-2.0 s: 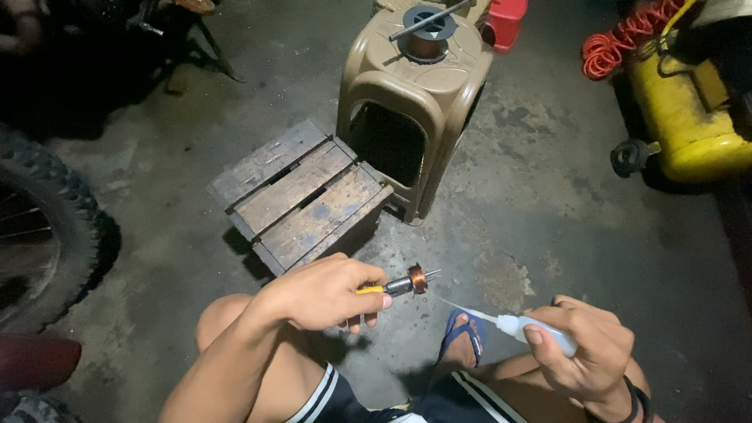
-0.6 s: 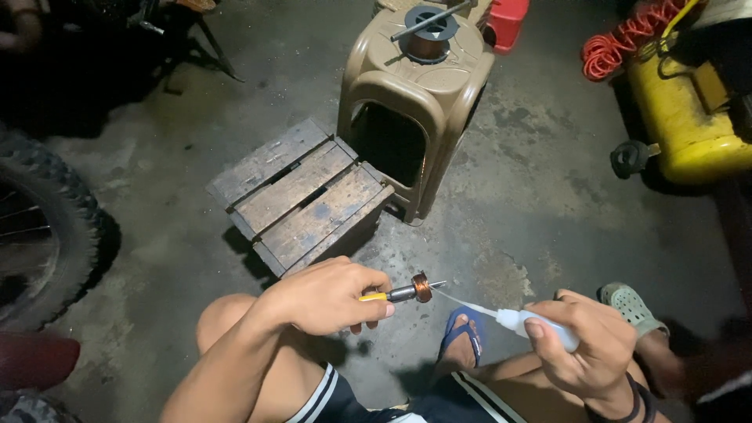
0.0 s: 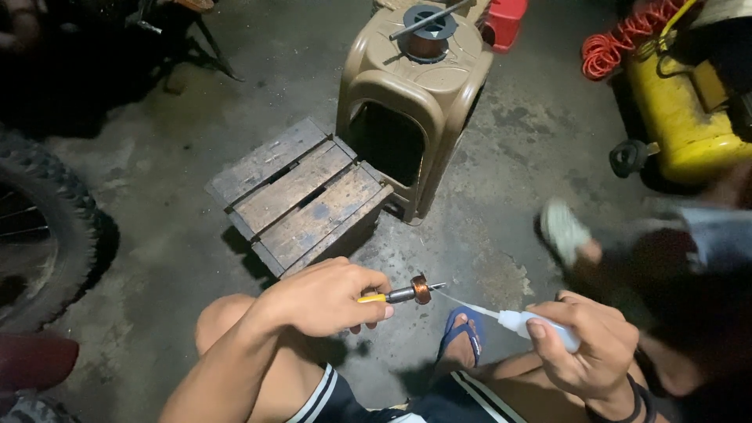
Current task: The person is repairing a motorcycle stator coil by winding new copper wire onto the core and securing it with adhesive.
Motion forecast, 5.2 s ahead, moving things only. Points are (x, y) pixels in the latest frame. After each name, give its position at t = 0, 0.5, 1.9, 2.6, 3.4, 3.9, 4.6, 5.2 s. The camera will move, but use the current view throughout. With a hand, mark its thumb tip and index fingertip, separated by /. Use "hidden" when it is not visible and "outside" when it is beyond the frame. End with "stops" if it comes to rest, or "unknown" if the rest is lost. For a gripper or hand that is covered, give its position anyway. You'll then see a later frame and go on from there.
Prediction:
yellow-handled pliers: (390, 296) (389, 299) (379, 296) (348, 298) (366, 311) (374, 297) (369, 277) (371, 258)
copper-wound stator coil: (421, 289) (421, 291) (410, 299) (380, 294) (401, 314) (409, 297) (402, 271) (403, 248)
small white glue bottle with long nozzle: (536, 327) (530, 331) (414, 169) (344, 190) stops
left hand: (390, 310)/(369, 317) (389, 312)/(370, 317) (359, 310)/(366, 286) (331, 309)/(330, 279) (351, 310)/(350, 284) (365, 313)/(361, 281) (366, 295)/(365, 277) (377, 276)/(362, 251)
right hand: (535, 321)/(533, 313) (527, 325)/(526, 315) (413, 165)/(412, 152) (348, 194)/(351, 186) (417, 159)/(415, 149) (428, 298)/(408, 272) (435, 270)/(424, 267) (416, 283)/(414, 278)

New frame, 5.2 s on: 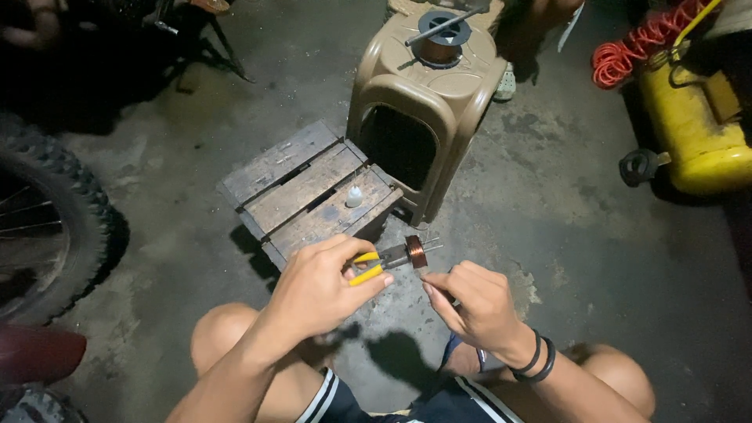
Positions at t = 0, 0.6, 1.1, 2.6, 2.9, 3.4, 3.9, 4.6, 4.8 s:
yellow-handled pliers: (383, 261) (381, 251) (378, 249) (397, 290) (404, 299) (399, 285) (399, 280) (408, 305) (400, 289)
copper-wound stator coil: (416, 251) (412, 241) (409, 239) (436, 285) (444, 298) (437, 280) (436, 275) (449, 305) (441, 284)
left hand: (389, 279)/(374, 253) (388, 269)/(373, 245) (383, 258)/(373, 244) (405, 305)/(387, 274) (410, 313)/(394, 286) (405, 301)/(386, 269) (401, 295)/(386, 261) (398, 304)/(394, 287) (392, 292)/(385, 269)
right hand: (428, 287)/(425, 282) (428, 288)/(428, 285) (430, 288)/(432, 288) (457, 266)/(451, 263) (448, 250)/(445, 252) (445, 298)/(447, 303) (451, 344)/(462, 331) (455, 284)/(443, 290) (448, 316)/(442, 323)

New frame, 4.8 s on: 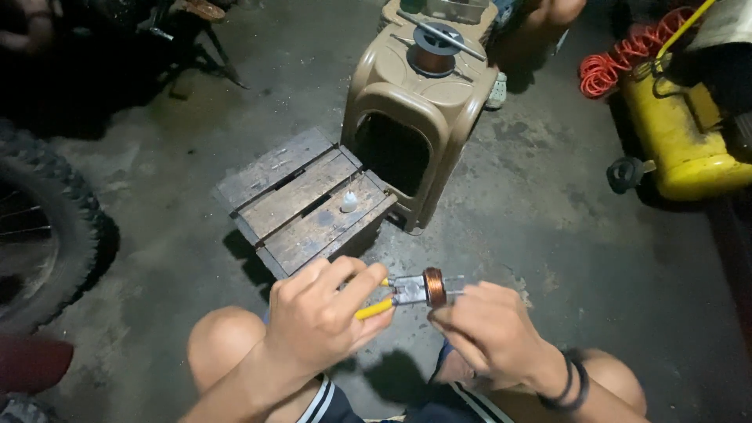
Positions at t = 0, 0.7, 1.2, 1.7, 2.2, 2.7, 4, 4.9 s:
yellow-handled pliers: (395, 293) (404, 314) (394, 292) (405, 315) (393, 292) (401, 314) (389, 296) (398, 309)
copper-wound stator coil: (435, 288) (446, 315) (434, 287) (448, 315) (433, 286) (443, 313) (431, 292) (439, 306)
left hand: (386, 296)/(380, 274) (391, 301)/(389, 296) (379, 282)/(377, 277) (385, 298)/(387, 300) (371, 281)/(373, 280) (380, 298)/(384, 298) (370, 284)/(372, 277) (374, 293)/(377, 293)
right hand: (441, 319)/(436, 327) (455, 269)/(451, 269) (451, 343)/(454, 337) (457, 267)/(452, 270) (449, 351)/(457, 348) (447, 270)/(443, 272) (447, 368)/(468, 365) (476, 299)/(463, 297)

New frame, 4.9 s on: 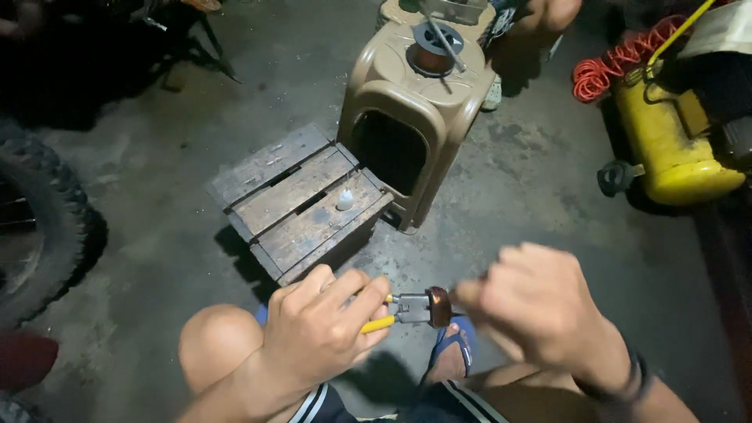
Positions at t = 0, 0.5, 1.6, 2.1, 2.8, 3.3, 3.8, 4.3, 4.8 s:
yellow-handled pliers: (397, 309) (386, 295) (399, 320) (408, 343) (389, 295) (397, 307) (402, 312) (391, 301) (398, 316)
copper-wound stator coil: (438, 307) (429, 290) (444, 320) (456, 350) (432, 291) (439, 306) (445, 313) (434, 297) (443, 317)
left hand: (373, 293)/(377, 293) (365, 280)/(370, 278) (389, 305)/(388, 292) (402, 320)/(396, 312) (374, 283)/(373, 275) (385, 292)/(380, 284) (379, 294)/(387, 290) (381, 286)/(375, 280) (384, 298)/(385, 294)
right hand: (476, 300)/(463, 298) (441, 360)/(448, 364) (479, 270)/(465, 282) (446, 295)/(442, 306) (455, 371)/(456, 367) (448, 293)/(437, 295) (476, 270)/(457, 279) (446, 349)/(450, 350) (445, 287)/(440, 292)

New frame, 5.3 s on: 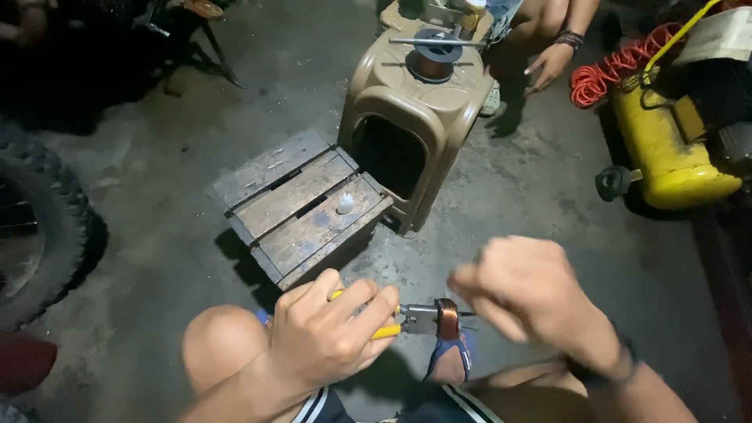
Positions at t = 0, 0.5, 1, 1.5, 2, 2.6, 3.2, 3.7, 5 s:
yellow-handled pliers: (404, 318) (396, 309) (391, 307) (398, 318) (399, 318) (397, 310) (395, 309) (387, 300) (390, 299)
copper-wound stator coil: (447, 320) (438, 307) (434, 305) (442, 319) (442, 317) (439, 310) (437, 308) (429, 296) (432, 295)
left hand: (393, 303)/(389, 296) (381, 293)/(379, 286) (379, 295)/(375, 286) (371, 300)/(379, 299) (371, 301)/(381, 298) (375, 299)/(380, 292) (368, 295)/(377, 290) (362, 287)/(368, 284) (363, 286)/(371, 282)
right hand: (477, 271)/(457, 287) (451, 362)/(465, 361) (443, 351)/(441, 354) (440, 284)/(436, 289) (455, 274)/(451, 280) (467, 301)/(459, 298) (476, 384)/(465, 354) (442, 356)/(447, 358) (443, 335)/(437, 346)

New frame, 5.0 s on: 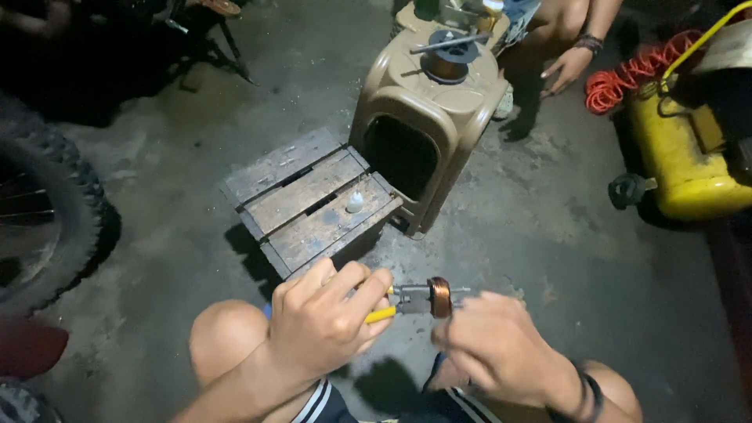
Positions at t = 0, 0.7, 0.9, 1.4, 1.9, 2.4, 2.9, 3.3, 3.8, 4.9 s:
yellow-handled pliers: (397, 300) (398, 301) (403, 306) (399, 298) (399, 306) (405, 315) (410, 316) (401, 300) (403, 304) (415, 318)
copper-wound stator coil: (439, 297) (440, 299) (444, 305) (439, 296) (441, 305) (448, 317) (452, 319) (442, 298) (444, 303) (458, 320)
left hand: (371, 286)/(379, 282) (383, 289)/(380, 283) (382, 292)/(386, 286) (382, 284)/(380, 280) (370, 290)/(380, 290) (377, 300)/(387, 295) (380, 303)/(392, 299) (384, 286)/(384, 283) (381, 290)/(386, 286) (391, 305)/(399, 296)
right hand: (449, 337)/(443, 348) (450, 351)/(452, 355) (487, 386)/(472, 333) (449, 366)/(458, 365) (441, 320)/(444, 326) (442, 274)/(442, 278) (479, 271)/(469, 284) (445, 375)/(456, 375) (443, 324)/(446, 330) (457, 266)/(456, 270)

